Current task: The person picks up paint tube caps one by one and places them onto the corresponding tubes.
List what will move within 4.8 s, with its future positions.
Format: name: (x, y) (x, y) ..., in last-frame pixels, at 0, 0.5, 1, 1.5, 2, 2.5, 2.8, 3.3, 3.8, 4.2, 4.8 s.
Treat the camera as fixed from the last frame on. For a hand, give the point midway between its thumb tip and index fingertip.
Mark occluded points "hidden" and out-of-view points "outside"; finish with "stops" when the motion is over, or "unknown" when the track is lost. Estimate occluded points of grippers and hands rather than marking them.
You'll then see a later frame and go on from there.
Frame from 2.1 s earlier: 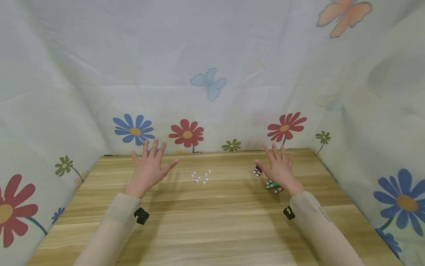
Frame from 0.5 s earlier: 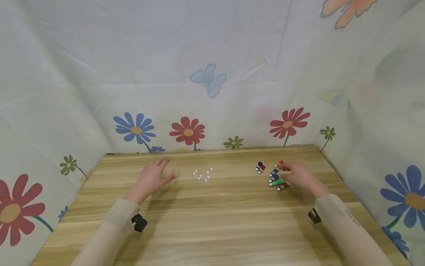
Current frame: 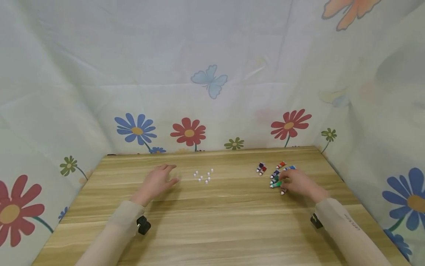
green paint tube: (277, 185) (276, 186) (274, 188) (272, 189) (271, 190) (269, 187) (272, 176) (267, 168) (250, 165) (243, 164) (232, 166)
small white tube cap: (195, 174) (195, 174) (195, 175) (195, 174) (192, 175) (186, 175) (183, 164) (177, 152) (174, 142) (181, 144) (197, 155)
left hand: (174, 171) (185, 171) (194, 174) (195, 174) (190, 176) (184, 174) (182, 164) (176, 152) (172, 142) (179, 144) (194, 156)
right hand: (273, 182) (271, 185) (269, 187) (267, 188) (266, 189) (265, 186) (268, 177) (262, 169) (246, 166) (239, 167) (228, 169)

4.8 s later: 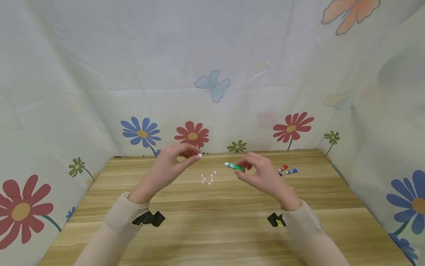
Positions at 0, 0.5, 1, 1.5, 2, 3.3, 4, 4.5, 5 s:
green paint tube: (234, 167) (226, 171) (225, 173) (226, 174) stops
small white tube cap: (200, 155) (210, 165) (213, 171) (216, 172) (215, 173) stops
left hand: (197, 157) (208, 166) (211, 171) (212, 173) (212, 175) (214, 179) stops
right hand: (231, 170) (223, 174) (221, 175) stops

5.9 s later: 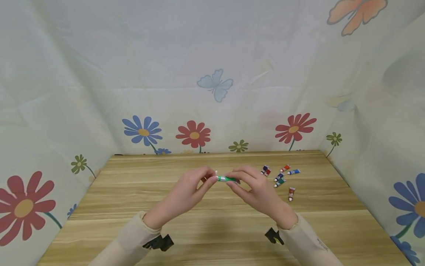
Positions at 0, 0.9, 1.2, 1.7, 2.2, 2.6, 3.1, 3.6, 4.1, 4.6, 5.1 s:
green paint tube: (227, 180) (223, 174) (224, 176) (224, 179) (224, 179) (222, 181) (220, 184) (218, 185) (214, 189) (208, 193) (197, 196)
small white tube cap: (217, 178) (213, 173) (213, 174) (214, 176) (213, 177) (213, 176) (211, 177) (211, 176) (211, 179) (206, 182) (197, 186)
left hand: (214, 180) (210, 174) (210, 175) (211, 178) (211, 180) (210, 178) (208, 178) (209, 175) (207, 176) (203, 179) (194, 182)
right hand: (222, 180) (224, 176) (224, 178) (224, 180) (224, 181) (220, 184) (218, 188) (215, 189) (214, 196) (218, 196) (227, 192)

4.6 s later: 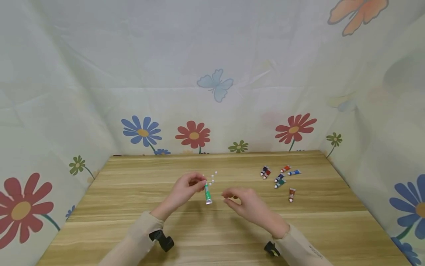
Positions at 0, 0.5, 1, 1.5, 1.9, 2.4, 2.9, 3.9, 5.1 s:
green paint tube: (208, 194) (197, 197) (191, 201) (189, 205) stops
small white tube cap: (206, 183) (197, 187) (192, 192) (191, 196) (194, 197) stops
left hand: (203, 180) (194, 183) (189, 188) (187, 190) (186, 190) (186, 190) (183, 192) (185, 193) (192, 178)
right hand: (218, 197) (228, 194) (239, 189) (252, 184) (261, 183) (273, 186) (286, 193) (283, 194) (279, 196)

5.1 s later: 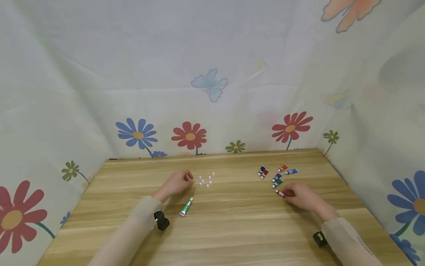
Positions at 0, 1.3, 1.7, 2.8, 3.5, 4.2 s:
reddish-brown paint tube: (282, 194) (279, 194) (279, 193) (272, 180) (256, 182) (239, 187)
small white tube cap: (201, 177) (200, 177) (197, 177) (184, 172) (188, 176) (197, 182)
left hand: (189, 180) (198, 178) (195, 178) (183, 171) (186, 175) (195, 181)
right hand: (276, 195) (273, 195) (273, 195) (265, 181) (249, 182) (232, 188)

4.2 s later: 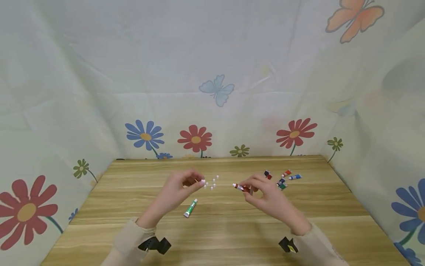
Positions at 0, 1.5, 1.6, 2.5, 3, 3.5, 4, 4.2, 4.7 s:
reddish-brown paint tube: (243, 188) (230, 199) stops
small white tube cap: (203, 182) (218, 197) stops
left hand: (201, 181) (216, 195) (217, 195) (215, 193) (216, 197) stops
right hand: (237, 189) (224, 199) stops

